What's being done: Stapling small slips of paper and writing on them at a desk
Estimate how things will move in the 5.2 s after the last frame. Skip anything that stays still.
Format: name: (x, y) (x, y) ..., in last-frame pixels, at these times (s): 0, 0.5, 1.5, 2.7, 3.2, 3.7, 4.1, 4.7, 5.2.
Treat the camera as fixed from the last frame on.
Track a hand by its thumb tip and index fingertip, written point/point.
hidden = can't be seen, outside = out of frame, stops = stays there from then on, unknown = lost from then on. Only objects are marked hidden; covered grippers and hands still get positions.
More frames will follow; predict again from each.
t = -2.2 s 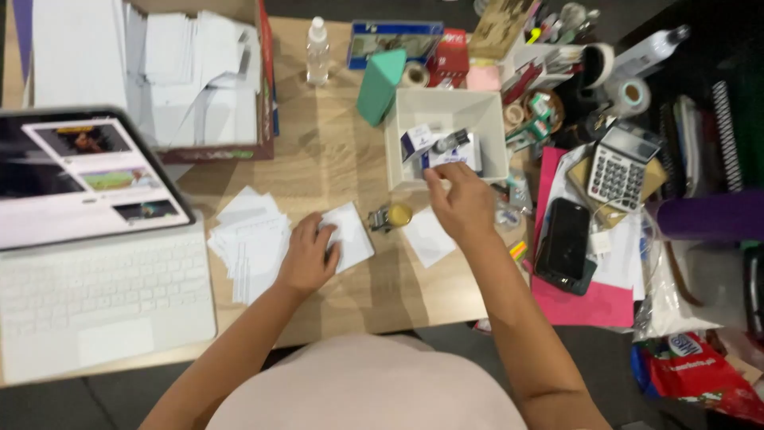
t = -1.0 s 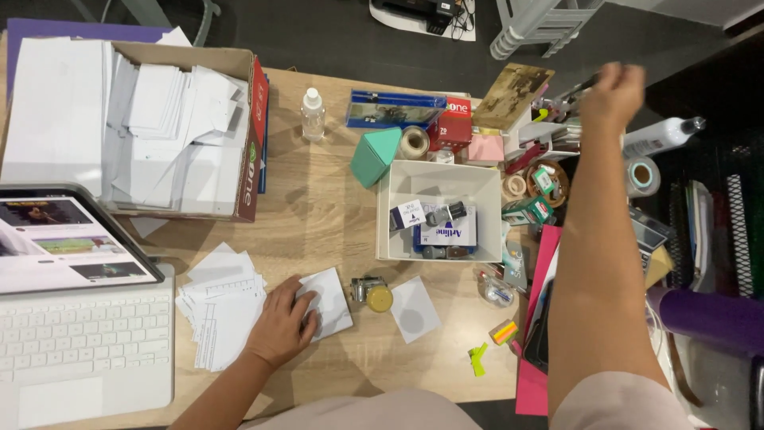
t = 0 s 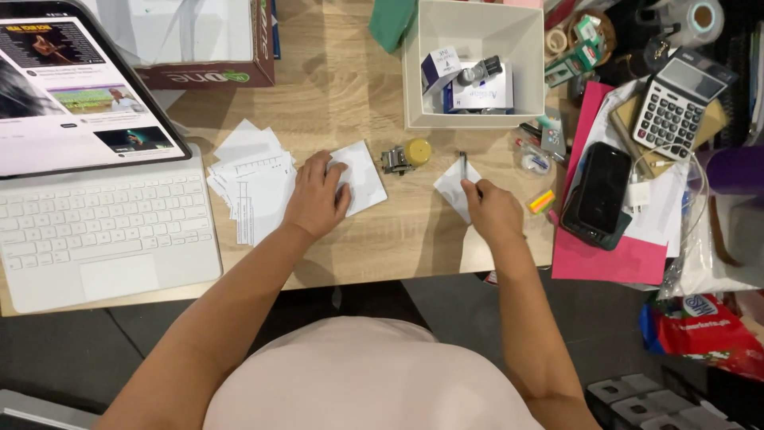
ballpoint pen: (464, 174) (450, 220) (414, 190) (414, 194) (417, 195) (418, 196) (419, 196) (460, 179) hidden
black pen cap: (463, 165) (483, 153) stops
blank white paper square: (456, 188) (491, 174) stops
white paper slip: (359, 177) (359, 177) (359, 177) (359, 177) (359, 177) (359, 177) (359, 177) (327, 169) (257, 218)
left hand: (347, 187)/(343, 168) (348, 186)/(344, 169) (347, 186)/(339, 169) (348, 187)/(340, 169) (348, 187)/(339, 170) (348, 187)/(340, 169) (348, 188)/(340, 169) (306, 166)/(298, 142) (250, 242)/(261, 234)
right hand: (464, 185)/(474, 193) (411, 215)/(418, 218) (377, 182)/(388, 192) (382, 181)/(390, 194) (387, 181)/(395, 194) (387, 180)/(394, 194) (390, 177)/(396, 191) (454, 192)/(462, 194) (392, 132)/(408, 130)

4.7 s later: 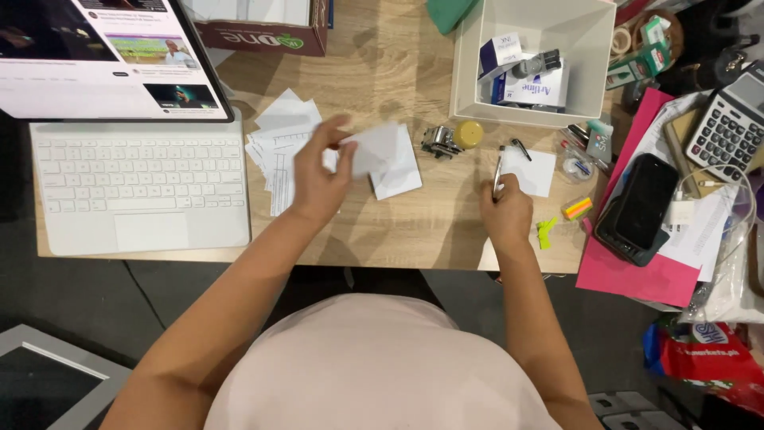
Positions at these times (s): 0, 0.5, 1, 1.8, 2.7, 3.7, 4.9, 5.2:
ballpoint pen: (498, 174) hidden hidden (479, 185) stops
metal stamp with yellow knob: (452, 139) (443, 140) (439, 144) (400, 183) (449, 187) (463, 187) (438, 184) (401, 187)
white paper slip: (372, 149) (293, 190) (284, 188) (284, 188) hidden hidden hidden hidden
white paper slip: (398, 171) (398, 171) (398, 171) (387, 164) (306, 173) (291, 182) (291, 182) hidden
white paper slip: hidden hidden hidden hidden (378, 172) (396, 166) (393, 167) (316, 177)
left hand: (352, 143)/(349, 119) (283, 213)/(294, 207) (383, 166)/(381, 137) (373, 148)/(380, 130) (297, 182)/(302, 184) (383, 168)/(385, 141) (383, 156)/(397, 120) (313, 193)/(321, 189)
right hand: (489, 187)/(497, 190) (442, 119)/(456, 118) (440, 124)/(454, 134) (389, 170)/(406, 176) (449, 171)/(469, 184) (460, 172)/(475, 188) (428, 167)/(443, 181) (393, 171)/(408, 186)

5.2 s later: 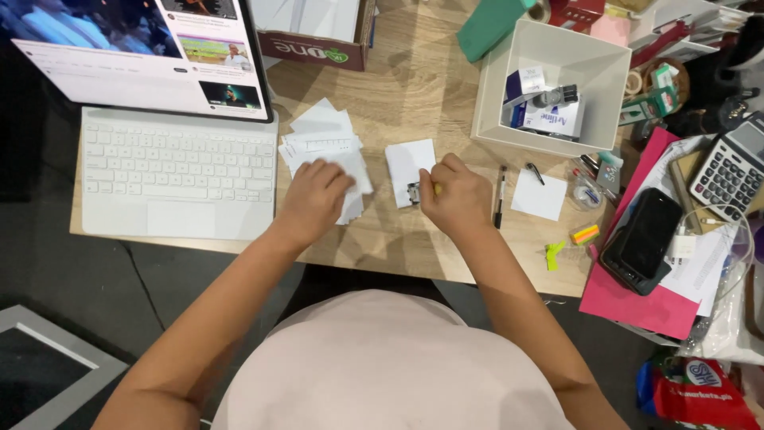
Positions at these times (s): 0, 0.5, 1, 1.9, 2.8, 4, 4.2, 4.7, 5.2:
ballpoint pen: (500, 197) hidden hidden (501, 208) (466, 202) (478, 200) (467, 237) (455, 243) (454, 244)
metal stamp with yellow knob: (424, 191) (458, 194) (488, 198) (488, 171) stops
white paper slip: (346, 173) (318, 186) stops
white paper slip: (409, 168) (409, 168) (420, 173) (422, 170) (425, 167) (345, 190) (341, 190) stops
left hand: (342, 187)/(350, 185) (404, 181)/(400, 136) (405, 177)/(408, 149) (406, 173)/(418, 140) (407, 174)/(414, 141) (334, 202)/(342, 171) (320, 214)/(333, 174) (319, 216)/(334, 179) (319, 216)/(341, 177)
right hand: (421, 174)/(433, 189) (463, 176)/(472, 189) (498, 179)/(502, 193) (492, 220)/(512, 228) (437, 188)/(436, 194) (444, 187)/(446, 192) (447, 207)/(442, 205) (445, 211)/(440, 209) (442, 213)/(438, 212)

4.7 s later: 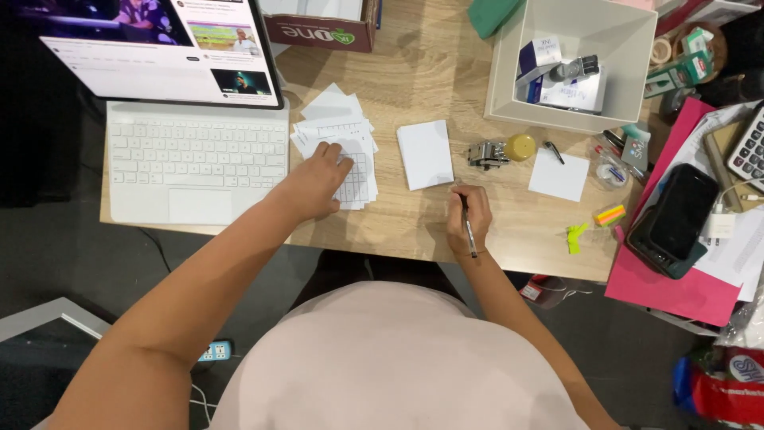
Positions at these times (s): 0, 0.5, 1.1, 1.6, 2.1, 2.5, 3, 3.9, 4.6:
ballpoint pen: (468, 225) (466, 232) (461, 238) (491, 215) (489, 186) stops
white paper slip: (350, 177) (345, 176) (324, 122) (347, 165) (433, 151) (442, 150) stops
left hand: (331, 202)/(344, 164) (331, 202)/(351, 162) (318, 105)/(315, 115) (327, 173)/(343, 152) (426, 188)/(422, 135) (430, 176)/(428, 130) (428, 167)/(430, 121) (428, 169)/(430, 125) (427, 171)/(430, 128)
right hand: (457, 192)/(452, 191) (454, 195)/(450, 194) (455, 197)/(449, 198) (465, 184)/(466, 182) (459, 170)/(462, 181) (457, 170)/(458, 182) (460, 171)/(461, 185) stops

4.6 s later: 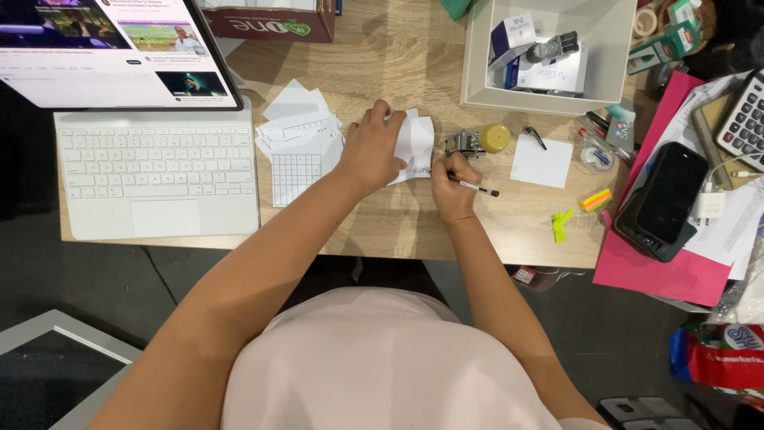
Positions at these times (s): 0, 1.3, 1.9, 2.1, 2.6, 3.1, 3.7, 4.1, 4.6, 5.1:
ballpoint pen: (467, 184) (484, 197) stops
metal stamp with yellow knob: (477, 141) (465, 147) (406, 166) (405, 165) (417, 166) (413, 165) (482, 177) (477, 181) (416, 164) (411, 166)
white paper slip: (414, 146) (268, 177) (268, 177) (268, 177) (268, 177) hidden hidden hidden hidden hidden
white paper slip: (400, 148) (400, 148) (397, 142) (398, 144) (370, 128) (283, 183) (272, 176) (272, 176) (272, 176) hidden
white paper slip: hidden hidden hidden hidden (399, 150) (399, 150) (399, 150) (399, 150) (373, 129) (288, 179)
left hand: (401, 164)/(402, 118) (394, 155)/(391, 118) (392, 148)/(387, 117) (394, 150)/(389, 119) (355, 116)/(356, 98) (288, 211)/(292, 205) (402, 168)/(389, 111) (398, 159)/(392, 116) (363, 110)/(361, 107) (300, 204)/(299, 203)
right hand: (442, 160)/(444, 177) (462, 135)/(480, 143) (396, 147)/(415, 164) (396, 150)/(415, 158) (415, 139)/(433, 163) (416, 139)/(432, 160) (503, 144)/(509, 178) (485, 150)/(496, 175) (412, 140)/(430, 161) (405, 141)/(423, 160)

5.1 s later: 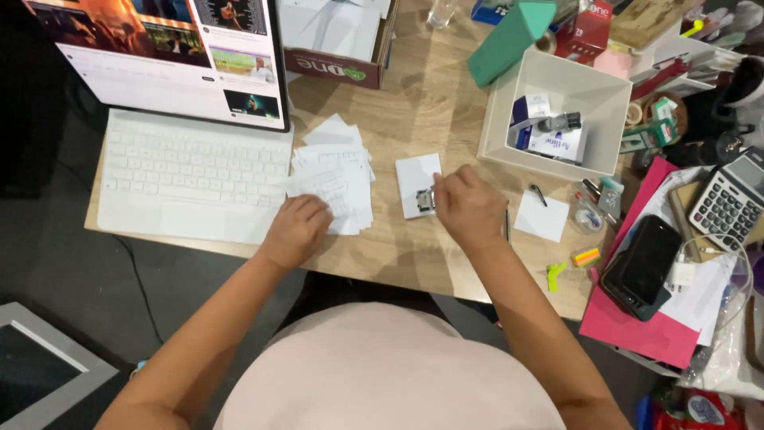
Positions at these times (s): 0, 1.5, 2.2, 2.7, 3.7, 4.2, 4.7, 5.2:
metal stamp with yellow knob: (434, 198) (483, 209) (431, 199) (490, 209) (505, 209) (505, 209) (494, 207) (446, 199)
white paper slip: (418, 184) (429, 177) (323, 195) (324, 184) (324, 184) (324, 184) hidden hidden
white paper slip: hidden hidden (430, 177) (430, 177) (428, 176) (424, 175) (331, 186) (321, 182)
left hand: (327, 219)/(326, 217) (414, 164)/(421, 154) (325, 244)/(329, 222) (423, 203)/(419, 142) (420, 194)/(416, 151) (418, 194)/(416, 152) (322, 208)/(329, 196) (416, 178)/(415, 142)
right hand: (436, 175)/(449, 194) (495, 184)/(499, 207) (428, 175)/(441, 195) (509, 186)/(510, 210) (439, 183)/(451, 161) (441, 170)/(444, 170) (503, 195)/(509, 198) (444, 178)/(457, 196)

